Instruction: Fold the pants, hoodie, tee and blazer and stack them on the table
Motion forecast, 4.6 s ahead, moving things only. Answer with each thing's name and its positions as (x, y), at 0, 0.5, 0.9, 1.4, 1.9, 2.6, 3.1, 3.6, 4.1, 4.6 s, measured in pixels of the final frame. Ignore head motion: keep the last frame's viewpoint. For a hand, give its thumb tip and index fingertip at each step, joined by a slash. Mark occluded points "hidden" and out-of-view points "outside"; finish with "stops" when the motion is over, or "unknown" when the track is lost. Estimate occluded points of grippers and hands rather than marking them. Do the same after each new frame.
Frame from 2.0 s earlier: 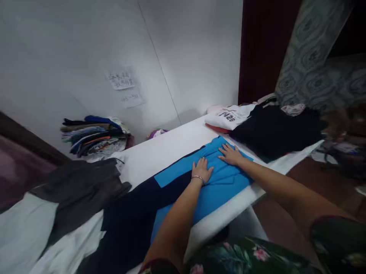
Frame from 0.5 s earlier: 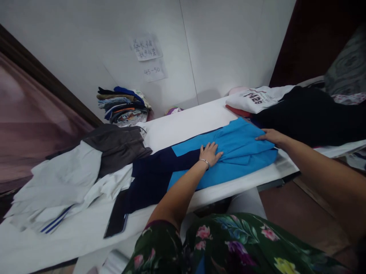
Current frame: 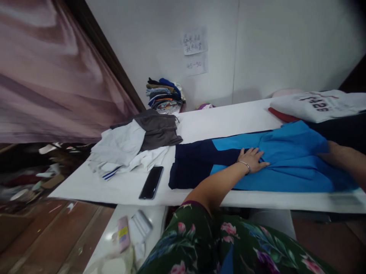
left hand: (269, 162)/(264, 152) (216, 169)/(211, 158) (177, 166)/(173, 164) (178, 166)/(172, 162) (172, 168)/(173, 165) (180, 175)/(182, 176) (190, 175)/(189, 175) (183, 173)/(184, 175) (158, 169)/(161, 174) (222, 157)/(221, 158)

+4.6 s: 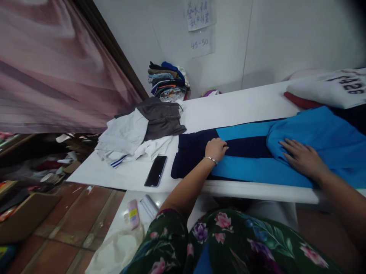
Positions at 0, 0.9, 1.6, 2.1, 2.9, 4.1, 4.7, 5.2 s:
blue and navy hoodie: (247, 151) (246, 151) (237, 150) (237, 150) (237, 153) (238, 151) (235, 151) (235, 148)
left hand: (228, 148)/(227, 149) (189, 143)/(184, 143) (190, 137)/(184, 132) (219, 140)/(214, 134) (204, 136)/(199, 136) (217, 174)/(219, 171) (206, 163)/(217, 160) (200, 168)/(215, 164)
right hand: (282, 152)/(280, 142) (281, 144)/(280, 134) (261, 143)/(260, 133) (245, 134)/(244, 129) (264, 125)/(261, 123) (293, 185)/(280, 172) (339, 170)/(322, 155) (334, 168)/(326, 154)

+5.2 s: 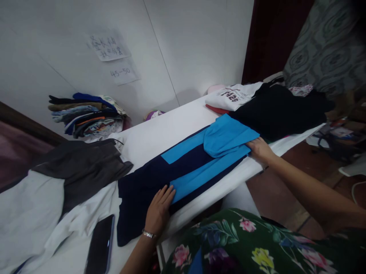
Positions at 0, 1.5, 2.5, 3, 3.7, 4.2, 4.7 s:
left hand: (162, 206)/(176, 191) (202, 159)/(198, 157) (204, 162)/(202, 155) (212, 172)/(207, 160) (211, 172)/(206, 161) (211, 170)/(207, 160) (207, 147)/(209, 145)

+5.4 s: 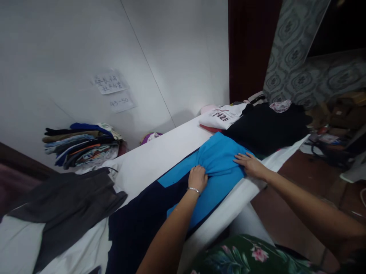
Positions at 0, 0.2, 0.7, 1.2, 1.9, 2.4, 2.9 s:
blue and navy hoodie: (186, 184) (186, 185) (185, 186) (185, 189) (189, 191) stops
left hand: (206, 174)/(207, 172) (206, 175)/(207, 172) (205, 177)/(207, 173) (208, 177)/(208, 172) (209, 178)/(207, 172) (124, 239)/(127, 235) (177, 224)/(173, 225)
right hand: (244, 167)/(232, 160) (229, 156)/(221, 149) (208, 154)/(208, 146) (208, 159)/(206, 152) (213, 152)/(213, 145) (205, 182)/(197, 175) (194, 211)/(187, 205)

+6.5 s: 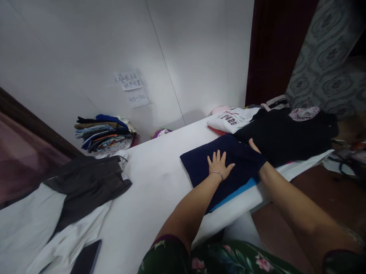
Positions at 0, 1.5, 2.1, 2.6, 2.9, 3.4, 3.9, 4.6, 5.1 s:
blue and navy hoodie: hidden (222, 169) (220, 169) (191, 190) stops

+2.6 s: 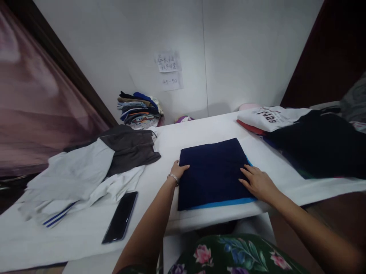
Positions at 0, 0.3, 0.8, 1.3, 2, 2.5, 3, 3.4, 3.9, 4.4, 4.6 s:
left hand: (189, 164)/(181, 160) (197, 157)/(189, 149) unknown
right hand: (240, 178)/(239, 169) (206, 163)/(207, 148) (220, 150)/(225, 145) (220, 148)/(224, 145) (230, 164)/(230, 157) (242, 182)/(240, 169) (220, 149)/(223, 143) (224, 149)/(227, 144) (249, 165)/(246, 157) (267, 185)/(256, 168) (263, 183)/(246, 170)

